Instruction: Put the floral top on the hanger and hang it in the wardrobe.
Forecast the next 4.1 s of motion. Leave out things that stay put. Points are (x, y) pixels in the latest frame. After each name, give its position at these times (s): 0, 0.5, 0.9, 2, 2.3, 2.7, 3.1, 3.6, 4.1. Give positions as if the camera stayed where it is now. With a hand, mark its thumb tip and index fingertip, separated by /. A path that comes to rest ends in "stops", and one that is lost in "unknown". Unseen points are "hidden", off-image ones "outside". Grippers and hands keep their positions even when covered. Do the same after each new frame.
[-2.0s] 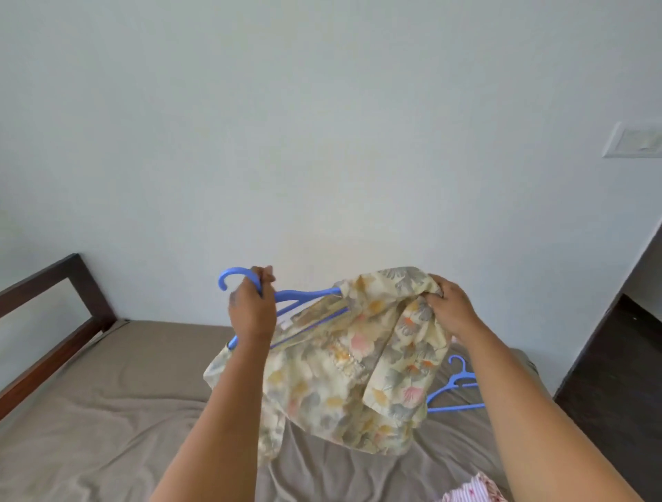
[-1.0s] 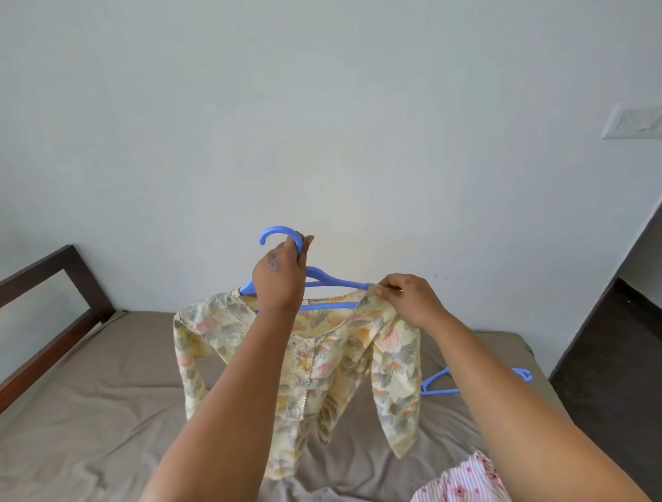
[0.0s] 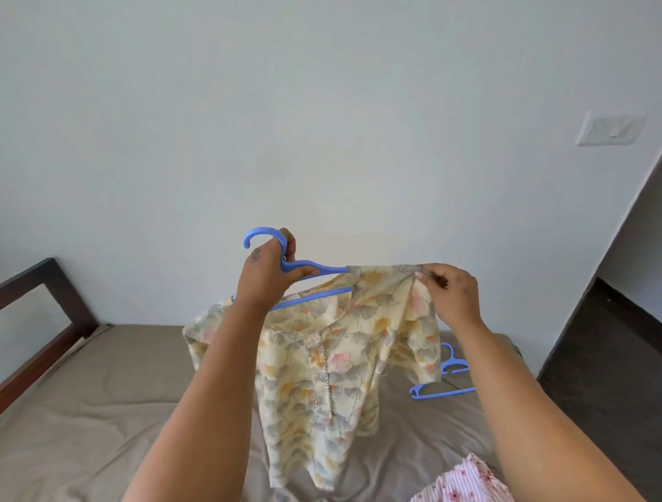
yellow floral top: (323, 367) (327, 394) (324, 377) outside hidden hidden hidden hidden hidden
blue plastic hanger: (292, 266) (315, 286) (318, 266) outside hidden hidden hidden hidden hidden
left hand: (315, 268)/(286, 260) (335, 289)/(309, 273) (324, 276)/(305, 250) (498, 300)/(478, 295) unknown
right hand: (418, 272)/(417, 269) (375, 290)/(372, 297) (380, 282)/(386, 287) outside unknown

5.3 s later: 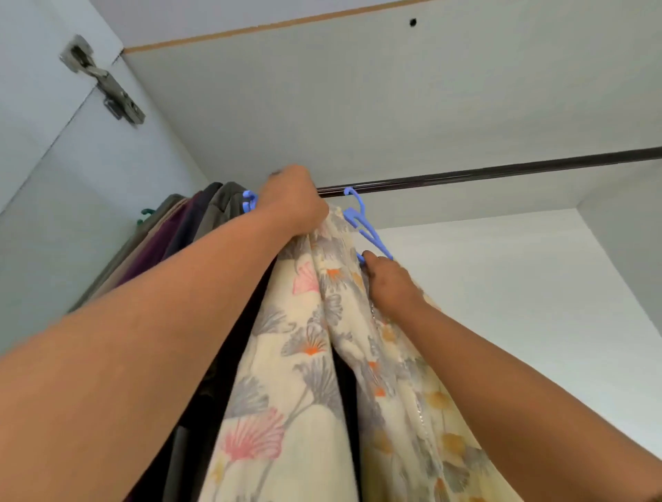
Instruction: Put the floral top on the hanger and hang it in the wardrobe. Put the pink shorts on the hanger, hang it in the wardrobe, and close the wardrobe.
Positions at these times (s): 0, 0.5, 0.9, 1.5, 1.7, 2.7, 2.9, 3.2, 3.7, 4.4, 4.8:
yellow floral top: (346, 362) (324, 326) (316, 359) (336, 374) (369, 328) hidden hidden hidden hidden hidden hidden
blue plastic hanger: (359, 223) (346, 211) (350, 219) (357, 226) (357, 226) hidden hidden hidden hidden hidden hidden
left hand: (309, 199)/(309, 198) (320, 173)/(314, 165) (321, 180)/(312, 168) (280, 277)/(269, 195) (234, 357)/(193, 289) unknown
right hand: (369, 272)/(367, 272) (343, 244)/(342, 246) (344, 257)/(341, 254) (355, 293)/(362, 291) (317, 330)/(328, 321) unknown

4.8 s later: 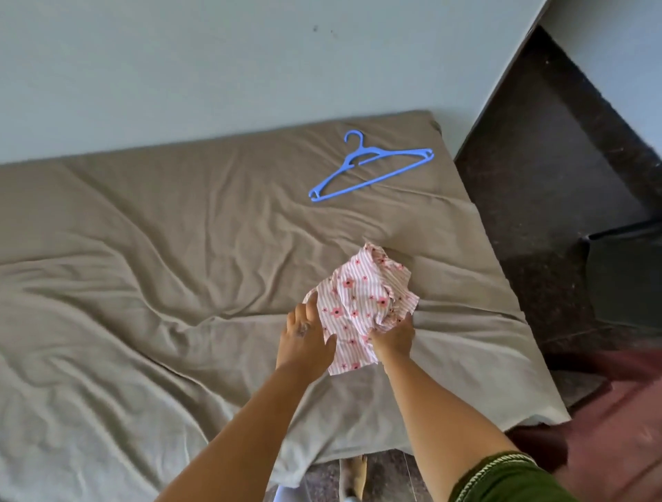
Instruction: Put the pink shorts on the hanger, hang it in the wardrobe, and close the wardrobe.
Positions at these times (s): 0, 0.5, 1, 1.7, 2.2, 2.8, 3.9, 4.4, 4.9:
pink striped shorts: (362, 305) (361, 291) (289, 229) (258, 228) (359, 233) (357, 246) (198, 157) (174, 171) (164, 192)
blue plastic hanger: (367, 166) (367, 166) (367, 166) (367, 166) (367, 166) (372, 164) outside outside outside
left hand: (334, 332)/(311, 289) (347, 340)/(321, 292) (250, 101)/(259, 112) (210, 75)/(218, 77) (323, 200)/(311, 195) (343, 203)/(329, 194) (23, 98)/outside outside outside
right hand: (365, 331)/(402, 315) (350, 294)/(352, 291) (347, 73)/(369, 1) (208, 128)/(240, 157) (392, 186)/(395, 177) (386, 206)/(390, 198) outside outside outside

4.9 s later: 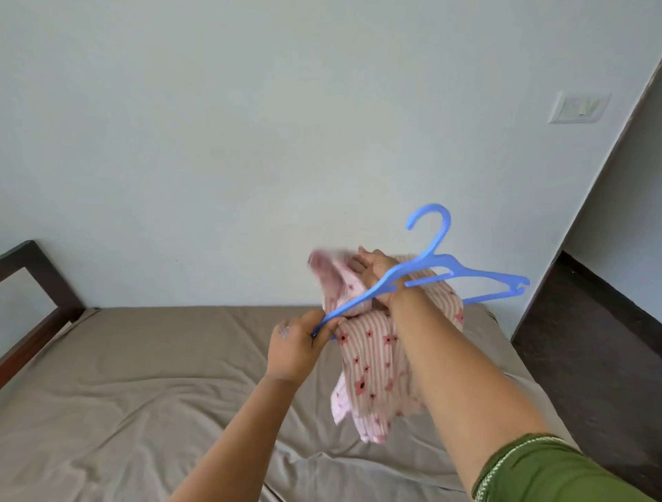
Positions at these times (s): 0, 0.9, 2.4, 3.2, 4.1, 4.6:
pink striped shorts: (372, 347) (349, 336) (354, 310) (423, 379) hidden hidden
blue plastic hanger: (424, 269) (380, 266) (349, 230) (465, 270) hidden hidden
left hand: (332, 320)/(314, 337) (321, 315)/(293, 329) (295, 278)/(287, 307) (357, 303)/(332, 322) unknown
right hand: (368, 252)/(365, 251) (419, 290)/(439, 287) (332, 342)/(325, 330) (455, 349)/(456, 342) unknown

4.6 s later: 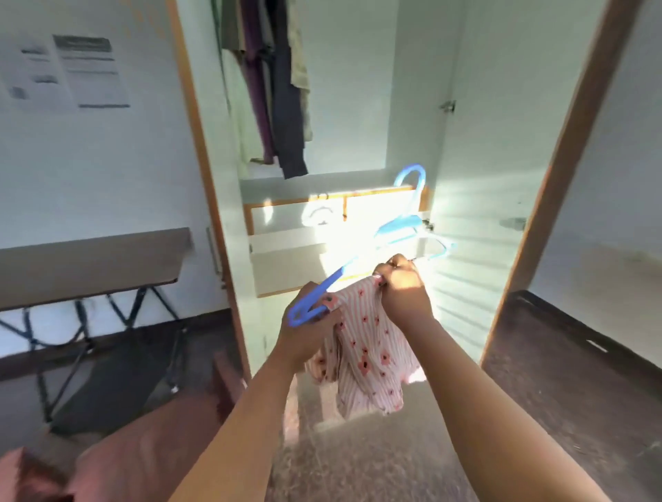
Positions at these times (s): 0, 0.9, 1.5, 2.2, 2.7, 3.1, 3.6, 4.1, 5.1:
pink striped shorts: (364, 342) (380, 217) (334, 139) (302, 61) (288, 33) (283, 25) (287, 39) (290, 7) (293, 29)
blue plastic hanger: (388, 238) (395, 156) (337, 80) outside outside outside outside outside outside
left hand: (338, 309)/(337, 301) (367, 163)/(363, 172) (329, 90)/(336, 95) outside/(312, 6) outside outside outside (311, 41)/(299, 23) (390, 114)/(380, 102)
right hand: (384, 282)/(377, 286) (386, 174)/(383, 178) (346, 107)/(341, 101) (304, 29)/(306, 16) outside outside (291, 17)/(299, 2) (302, 56)/(300, 49) (392, 110)/(395, 106)

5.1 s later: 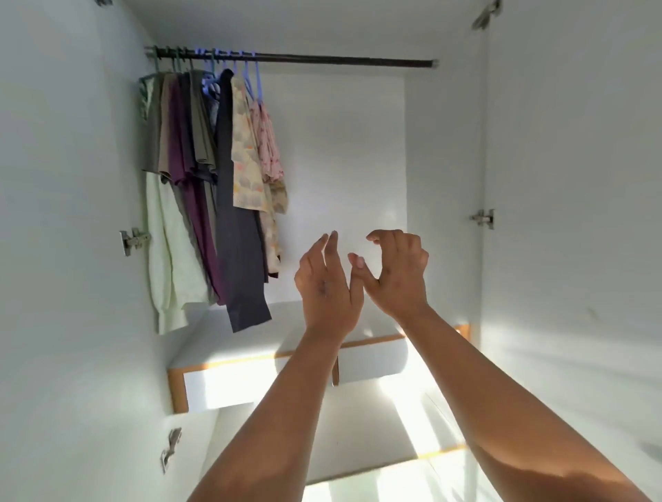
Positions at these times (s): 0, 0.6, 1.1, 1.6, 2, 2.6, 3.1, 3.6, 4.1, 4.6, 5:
right wooden wardrobe door: (574, 248) (574, 248) (595, 259) (551, 266) (464, 263) (423, 257) (416, 266) (419, 268) (450, 273) stops
left wooden wardrobe door: (62, 259) (62, 259) (62, 259) (62, 259) (62, 259) (62, 259) (62, 259) (62, 259) (62, 259) (62, 259) outside
left hand: (354, 261)/(335, 238) (633, 358)/(634, 327) outside outside/(619, 291) (455, 300)/(444, 291) (343, 273)/(340, 262) (334, 271)/(333, 265) (342, 290)/(321, 277) (326, 354)/(286, 345) outside outside
right hand: (357, 253)/(369, 241) outside outside (653, 334)/(651, 332) (467, 374)/(462, 336) (365, 321)/(364, 297) (355, 318)/(352, 292) (351, 320)/(358, 291) (329, 362)/(337, 338) outside/(130, 473) outside

